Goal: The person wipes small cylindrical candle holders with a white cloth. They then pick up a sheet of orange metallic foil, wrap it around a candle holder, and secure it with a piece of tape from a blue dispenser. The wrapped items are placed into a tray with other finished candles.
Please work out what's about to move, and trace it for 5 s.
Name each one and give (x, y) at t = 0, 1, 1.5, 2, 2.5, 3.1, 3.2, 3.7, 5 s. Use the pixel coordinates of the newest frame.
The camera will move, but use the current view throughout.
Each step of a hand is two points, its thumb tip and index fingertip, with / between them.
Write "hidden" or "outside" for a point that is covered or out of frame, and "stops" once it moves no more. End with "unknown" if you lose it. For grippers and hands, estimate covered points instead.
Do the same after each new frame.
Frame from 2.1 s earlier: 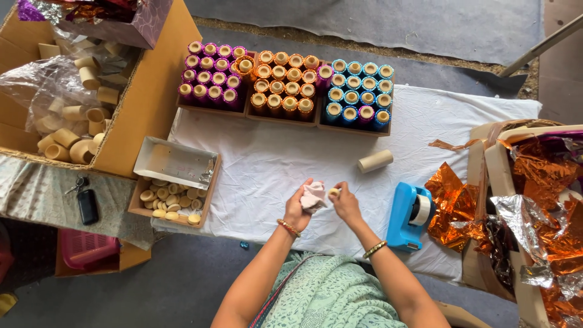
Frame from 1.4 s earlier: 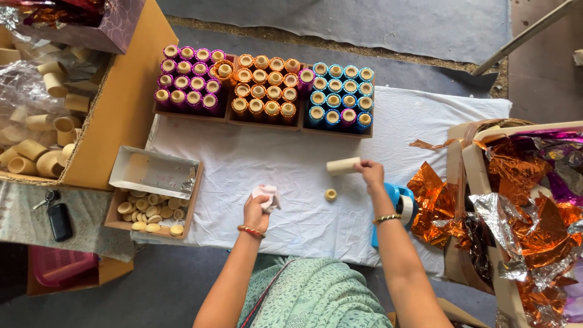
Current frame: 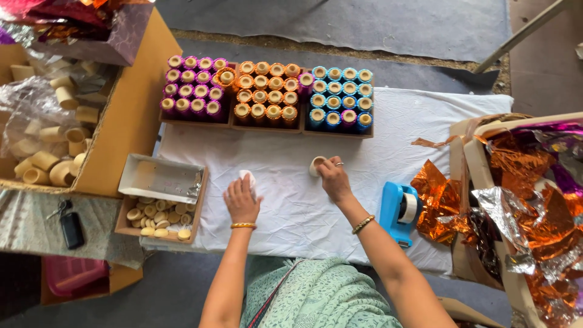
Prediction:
small white cloth: (247, 180) (246, 192) (241, 183) (231, 190) (237, 187) stops
beige cylindrical candle holder: (318, 166) (316, 163) (316, 163) (316, 163) (316, 163) (313, 162) (312, 162) (328, 154) (296, 202)
orange and silver foil sheet: (436, 200) (424, 203) (459, 126) (298, 193) (296, 191) (283, 200) (283, 201) (290, 191) (287, 186)
left hand: (264, 199)/(249, 179) (255, 211)/(241, 190) (259, 213)/(251, 195) (254, 219)/(247, 197) (296, 240)/(300, 216) (266, 232)/(276, 214) (267, 233)/(275, 219) (283, 220)/(289, 211) (282, 204)/(285, 200)
right hand: (320, 172)/(317, 170) (430, 182)/(431, 188) (445, 152)/(448, 148) (290, 223)/(278, 218) (326, 193)/(319, 185) (319, 179)/(322, 154) (313, 178)/(319, 154) (320, 165)/(330, 149) (307, 213)/(307, 198)

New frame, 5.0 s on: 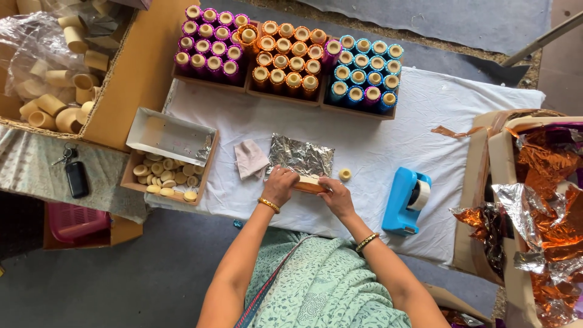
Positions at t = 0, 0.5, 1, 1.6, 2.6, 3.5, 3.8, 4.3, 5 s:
left hand: (293, 181)/(297, 178) (308, 194)/(315, 184) (312, 188)/(315, 178) (309, 187)/(312, 171) (306, 175)/(309, 168) (309, 173)/(313, 159) stops
right hand: (318, 193)/(319, 178) (319, 190)/(320, 175) (337, 175)/(327, 160) (324, 188)/(320, 176) (320, 178)/(319, 166) (323, 159)/(320, 159) (320, 161)/(320, 160) (323, 163)/(319, 162) (324, 164)/(319, 163)

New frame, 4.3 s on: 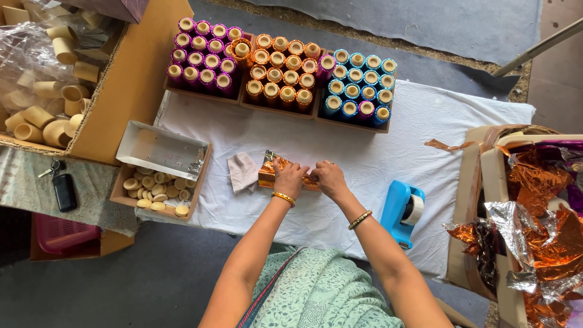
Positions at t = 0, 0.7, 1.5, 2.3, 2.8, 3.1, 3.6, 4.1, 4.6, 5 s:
left hand: (302, 179)/(307, 168) (304, 182)/(306, 171) (300, 180)/(305, 175) (302, 181)/(304, 173) (304, 180)/(303, 172) (304, 172)/(302, 168) stops
right hand: (316, 176)/(312, 176) (317, 178)/(312, 177) (314, 189)/(309, 178) (314, 188)/(311, 175) (314, 187)/(309, 170) (310, 181)/(309, 172) (310, 183)/(308, 173) stops

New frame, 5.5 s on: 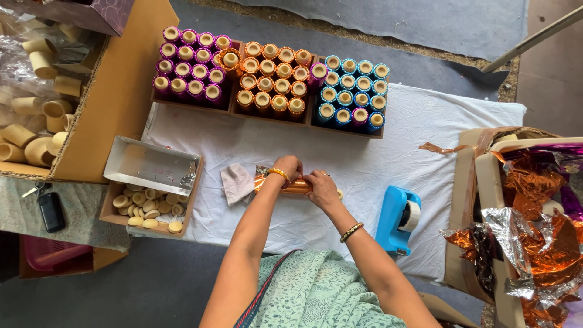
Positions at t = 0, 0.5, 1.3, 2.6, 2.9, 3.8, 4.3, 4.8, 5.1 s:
orange and silver foil sheet: (293, 184) (296, 185) (289, 184) (297, 186) (298, 183) (306, 187) (308, 180) stops
left hand: (300, 176)/(300, 173) (300, 185)/(299, 181) (295, 190)/(299, 181) (306, 185)/(295, 180) (303, 185)/(293, 179) (299, 181)/(298, 180) (301, 200)/(309, 180) (304, 199)/(311, 181) (306, 186)/(308, 184)
right hand: (306, 194)/(303, 177) (308, 192)/(306, 172) (302, 188)/(300, 176) (307, 201)/(308, 184) (303, 194)/(306, 177) (307, 195)/(308, 177) stops

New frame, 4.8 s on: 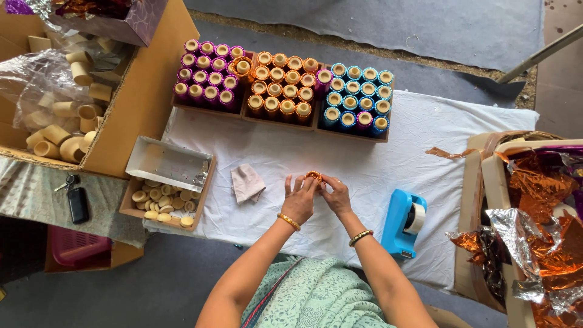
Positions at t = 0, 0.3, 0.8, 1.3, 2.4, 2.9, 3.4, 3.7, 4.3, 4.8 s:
orange and silver foil sheet: (313, 179) (315, 182) (311, 183) (311, 182) (305, 188) (310, 191) (317, 190) stops
left hand: (309, 197)/(315, 179) (312, 186)/(314, 184) (301, 182)/(309, 179) (300, 190)/(309, 181) (307, 192)/(306, 181) (307, 193)/(308, 186) (310, 197)/(310, 188) stops
right hand: (320, 186)/(320, 175) (316, 190)/(317, 176) (316, 190)/(316, 175) (318, 187)/(318, 176) (309, 196)/(309, 179) (309, 195)/(310, 184) (329, 185)/(328, 171) (332, 182)/(329, 176) (336, 182)/(338, 176) (330, 185)/(334, 184)

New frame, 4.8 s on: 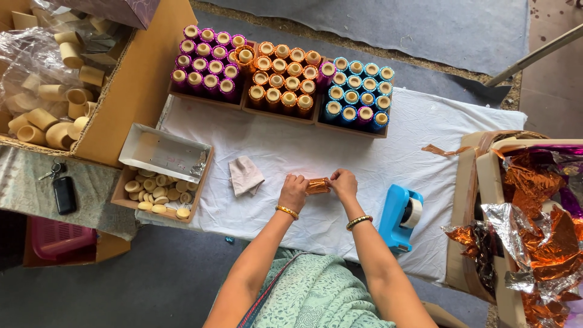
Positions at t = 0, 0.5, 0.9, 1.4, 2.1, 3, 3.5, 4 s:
piece of clear tape: hidden hidden hidden hidden (412, 249) (403, 256) (377, 264) (326, 191)
right hand: (327, 180)/(331, 179) (332, 175)/(327, 170) (316, 193)/(312, 179) (314, 188)/(312, 183) (411, 248)/(415, 244) (400, 254)/(418, 256) (371, 263)/(376, 258) (323, 195)/(323, 191)

